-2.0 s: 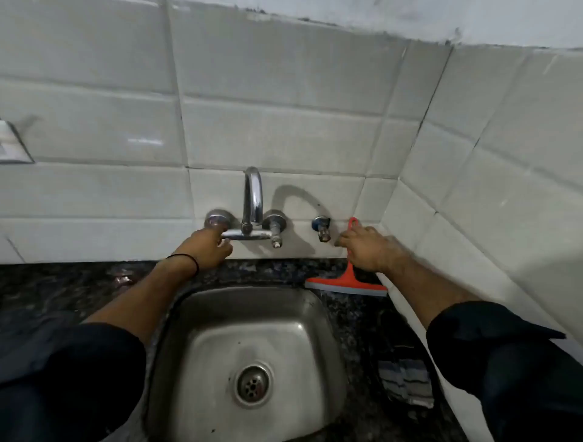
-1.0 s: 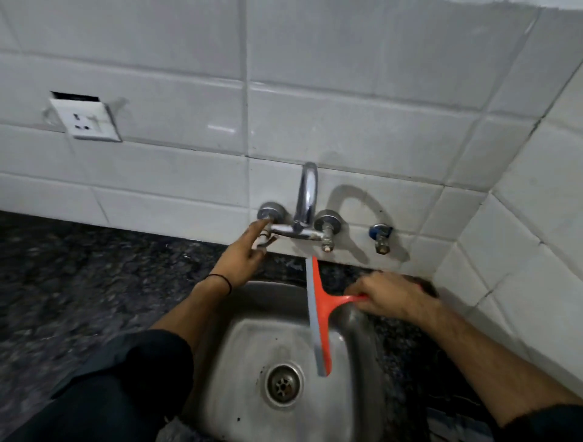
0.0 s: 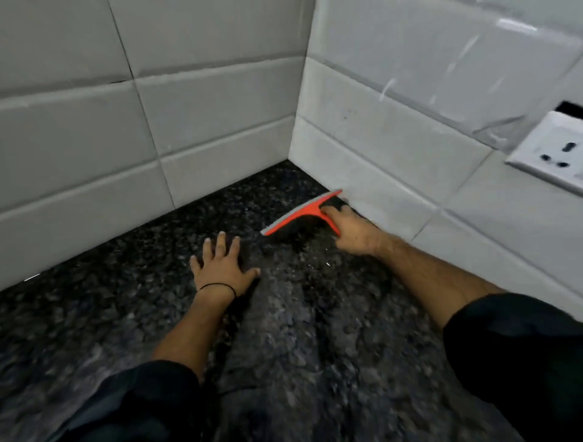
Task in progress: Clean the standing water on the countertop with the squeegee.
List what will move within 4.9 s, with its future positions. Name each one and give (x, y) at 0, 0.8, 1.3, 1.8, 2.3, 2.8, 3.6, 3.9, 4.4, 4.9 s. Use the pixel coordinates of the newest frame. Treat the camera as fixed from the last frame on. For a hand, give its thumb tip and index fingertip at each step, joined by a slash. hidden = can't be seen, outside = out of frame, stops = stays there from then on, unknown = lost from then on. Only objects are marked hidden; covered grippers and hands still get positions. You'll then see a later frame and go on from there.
orange squeegee with grey blade: (312, 210) (300, 195) (436, 310) (278, 252) (224, 206) (292, 273) (205, 362) outside (113, 429) (382, 392)
left hand: (261, 267)/(237, 236) (260, 271)/(235, 233) (255, 281)/(237, 261) (183, 377)/(156, 346) (234, 325)/(197, 286) (235, 331)/(198, 289) outside outside outside outside
right hand: (336, 241)/(325, 213) (319, 202)/(308, 195) (477, 331)/(442, 311) (307, 268)/(285, 252) (245, 211)/(239, 204) (324, 285)/(305, 273) (254, 376)/(217, 357) outside (136, 397)/(131, 383) (411, 396)/(387, 378)

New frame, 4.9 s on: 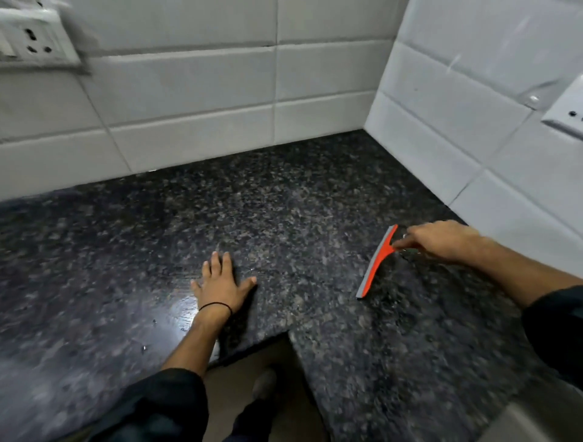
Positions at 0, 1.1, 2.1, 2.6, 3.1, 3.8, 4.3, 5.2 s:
orange squeegee with grey blade: (385, 252) (353, 186) (439, 213) (430, 213) (561, 347) (252, 244) (163, 259) (414, 310)
left hand: (255, 275)/(225, 251) (300, 250)/(278, 214) (370, 275)/(352, 236) (369, 275)/(354, 234) (360, 272)/(348, 241) (181, 344)/(131, 320) (171, 363)/(113, 328) (344, 327)/(326, 290)
right hand: (404, 252)/(392, 247) (372, 192)/(366, 188) (471, 224)/(449, 214) (453, 220)/(444, 217) (579, 373)/(568, 352) (286, 252)/(260, 239) (186, 251)/(171, 255) (449, 318)/(428, 305)

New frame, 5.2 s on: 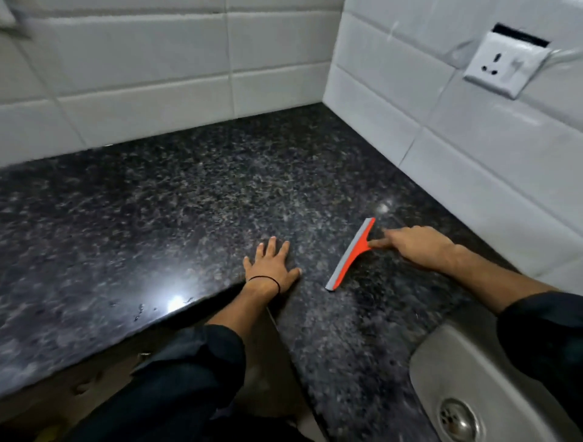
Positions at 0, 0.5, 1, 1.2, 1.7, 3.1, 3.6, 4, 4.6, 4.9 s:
orange squeegee with grey blade: (360, 246) (410, 283) (392, 288) (336, 295) (430, 353) (462, 329) (383, 218) (319, 191) (334, 214) (434, 250)
left hand: (301, 269)/(285, 241) (304, 274)/(288, 240) (302, 275)/(289, 239) (302, 275)/(289, 239) (303, 274)/(289, 242) (299, 288)/(288, 242) (349, 291)/(324, 247) (348, 289)/(325, 246) (342, 293)/(340, 274) (361, 293)/(361, 263)
right hand: (387, 247)/(372, 241) (454, 290)/(414, 277) (439, 298)/(400, 281) (385, 293)/(345, 288) (492, 360)/(438, 342) (513, 330)/(460, 314) (419, 229)/(389, 214) (341, 188)/(324, 187) (359, 211)/(343, 209) (474, 261)/(460, 254)

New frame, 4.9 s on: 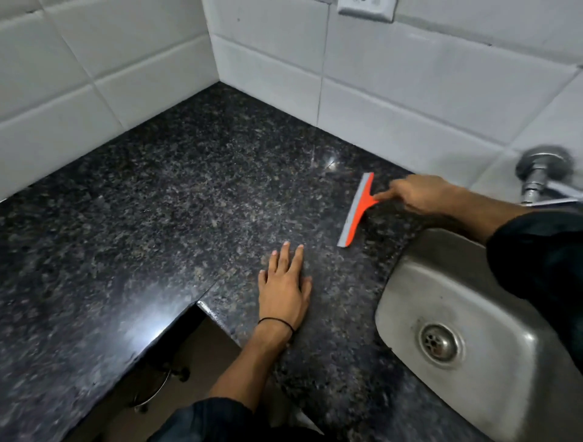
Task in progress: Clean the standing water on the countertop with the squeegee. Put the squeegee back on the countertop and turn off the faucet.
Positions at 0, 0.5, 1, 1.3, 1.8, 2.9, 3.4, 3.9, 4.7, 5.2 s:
orange squeegee with grey blade: (365, 202) (439, 234) (413, 205) (455, 194) (461, 213) (459, 290) outside outside outside outside
left hand: (308, 274)/(299, 243) (347, 271)/(327, 233) (348, 271)/(329, 232) (346, 269)/(329, 231) (347, 269)/(330, 230) (384, 274)/(386, 260) (540, 322)/(538, 318) outside outside outside
right hand: (402, 201)/(389, 198) (461, 245)/(451, 238) (437, 228)/(427, 219) (444, 201)/(451, 200) (463, 224)/(464, 226) (467, 325)/(457, 308) outside outside outside outside

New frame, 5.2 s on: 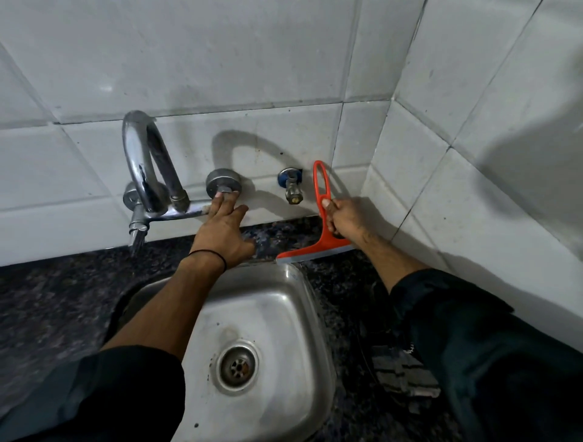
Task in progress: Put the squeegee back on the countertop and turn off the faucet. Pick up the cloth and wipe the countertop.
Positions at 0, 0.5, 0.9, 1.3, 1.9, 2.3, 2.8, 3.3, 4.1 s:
dark checked cloth: (401, 366) (401, 366) (401, 366) (395, 331) (206, 392) outside outside outside outside
left hand: (250, 239)/(245, 202) (248, 234)/(243, 199) (335, 326)/(329, 289) (344, 362)/(342, 322) (117, 402)/(134, 382) outside outside outside outside
right hand: (324, 198)/(323, 218) (355, 220)/(354, 228) (379, 335)/(383, 302) (384, 333)/(376, 307) (221, 356)/(212, 325) outside outside outside outside

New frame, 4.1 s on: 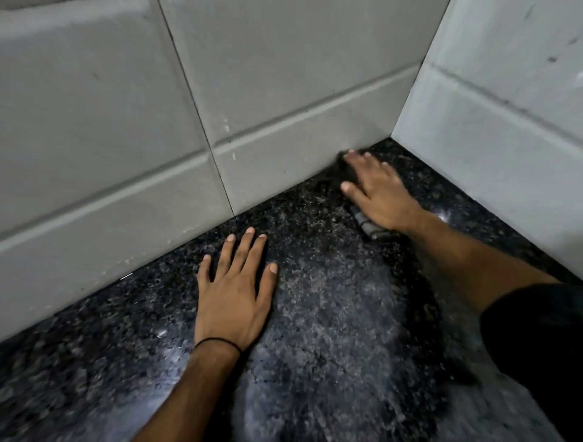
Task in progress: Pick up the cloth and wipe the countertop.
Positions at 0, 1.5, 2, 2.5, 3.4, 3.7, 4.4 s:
dark checked cloth: (368, 205) (131, 412) outside (335, 386) hidden outside outside
left hand: (272, 264)/(261, 230) (48, 434)/(39, 384) (46, 435)/(40, 388) outside outside outside (379, 410)/(357, 359)
right hand: (346, 184)/(346, 157) (140, 431)/(107, 394) outside (302, 337)/(302, 292) outside outside (453, 398)/(431, 345)

